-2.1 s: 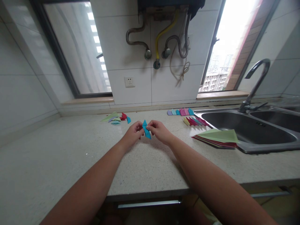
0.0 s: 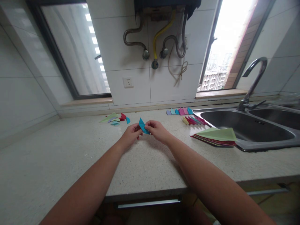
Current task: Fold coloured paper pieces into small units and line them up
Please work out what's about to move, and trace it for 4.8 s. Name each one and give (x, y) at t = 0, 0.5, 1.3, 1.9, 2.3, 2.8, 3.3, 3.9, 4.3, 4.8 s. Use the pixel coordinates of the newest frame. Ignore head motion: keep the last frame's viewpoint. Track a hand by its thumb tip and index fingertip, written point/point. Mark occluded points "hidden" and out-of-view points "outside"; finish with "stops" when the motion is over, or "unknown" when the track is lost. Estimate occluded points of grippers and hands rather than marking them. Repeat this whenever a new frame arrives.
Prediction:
turquoise folded paper unit: (143, 127) (142, 125) (142, 120) (143, 120) (143, 118) (143, 119) (164, 113) (181, 121) stops
left hand: (145, 130)/(146, 128) (144, 128)/(143, 127) (138, 124)/(138, 120) (135, 122)/(136, 120) (135, 122)/(135, 118) (135, 122)/(136, 119) (140, 130)/(141, 127) (143, 137)/(144, 137) stops
right hand: (145, 127)/(146, 128) (145, 126)/(145, 125) (152, 121)/(150, 119) (153, 121)/(153, 121) (153, 120)/(153, 121) (153, 121)/(153, 120) (171, 117)/(171, 118) (185, 122)/(189, 122) stops

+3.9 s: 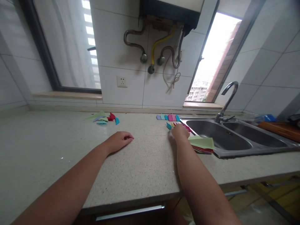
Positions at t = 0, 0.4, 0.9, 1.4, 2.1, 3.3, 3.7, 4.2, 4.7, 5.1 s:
pale blue folded paper unit: (101, 122) (101, 122) (101, 122) (101, 122) (101, 122) (101, 122) (112, 123) (128, 121) (138, 131) (135, 128)
narrow light green folded paper: (103, 119) (103, 119) (103, 119) (103, 119) (103, 119) (103, 119) (110, 120) (125, 118) (134, 127) (131, 125)
left hand: (132, 140)/(134, 140) (133, 141)/(135, 141) (133, 141)/(134, 142) (133, 141)/(134, 142) (127, 134)/(128, 135) (107, 122)/(110, 118) (110, 122)/(110, 121) (125, 120)/(125, 120) (133, 129)/(134, 129) (131, 128)/(131, 127)
right hand: (173, 128)/(176, 128) (174, 128)/(177, 128) (175, 129)/(178, 128) (173, 128)/(178, 128) (136, 139)/(137, 137) (137, 133)/(137, 135) (137, 134)/(137, 135) (137, 132)/(137, 133) (140, 129)/(137, 128) (138, 132)/(136, 129)

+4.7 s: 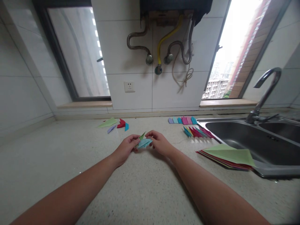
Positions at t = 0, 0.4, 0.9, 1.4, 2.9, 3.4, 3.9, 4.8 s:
narrow light green folded paper: (142, 137) (138, 134) (137, 134) (121, 130) (120, 135) stops
left hand: (141, 139)/(142, 138) (139, 138)/(139, 136) (137, 137)/(136, 135) (124, 131)/(122, 129) (145, 151)/(145, 153) (143, 143)/(145, 145) (143, 143)/(145, 144) (143, 147)/(145, 144)

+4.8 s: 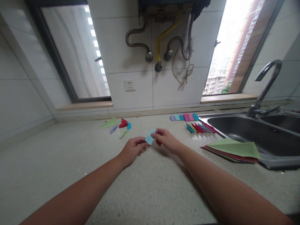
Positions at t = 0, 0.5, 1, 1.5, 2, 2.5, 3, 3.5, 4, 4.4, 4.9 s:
pale blue folded paper unit: (150, 138) (149, 143) (149, 143) (149, 141) (145, 134) (147, 134) (149, 138) (148, 141) stops
left hand: (148, 144)/(150, 142) (148, 142)/(148, 142) (148, 143)/(148, 143) (147, 142)/(148, 143) (145, 137)/(145, 136) (144, 137)/(143, 133) (146, 140)/(145, 137) (148, 142)/(147, 141) (146, 140)/(146, 138) stops
right hand: (151, 134)/(155, 138) (149, 137)/(152, 140) (149, 137)/(151, 141) (149, 137)/(152, 141) (148, 140)/(149, 140) (153, 137)/(152, 136) (153, 139)/(152, 138) (150, 142)/(150, 141) stops

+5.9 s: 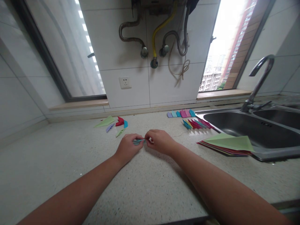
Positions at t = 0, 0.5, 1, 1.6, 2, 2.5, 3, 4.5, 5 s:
pale blue folded paper unit: (139, 141) (140, 143) (139, 143) (144, 137) (144, 136) (143, 138) stops

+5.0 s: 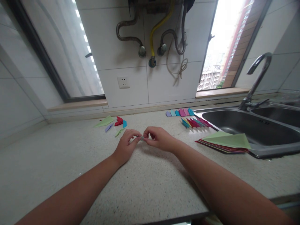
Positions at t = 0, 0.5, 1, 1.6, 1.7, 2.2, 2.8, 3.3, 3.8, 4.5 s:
pale blue folded paper unit: (142, 139) (143, 134) (145, 134) (146, 138) (145, 140) (145, 141) (145, 133) (142, 129) (141, 129) (168, 110)
left hand: (141, 138)/(142, 138) (141, 137)/(140, 135) (142, 137)/(142, 137) (143, 139)/(144, 138) (142, 139)/(144, 138) (143, 140)/(144, 140) (142, 137)/(142, 135) (139, 135)/(140, 134) (139, 134)/(138, 134) (168, 113)/(167, 115)
right hand: (145, 142)/(145, 139) (148, 133)/(147, 132) (146, 133)/(146, 132) (146, 138)/(145, 138) (147, 138)/(146, 138) (146, 139)/(147, 140) (148, 130)/(148, 127) (145, 135)/(146, 132) (148, 129)/(148, 128) (183, 112)/(180, 114)

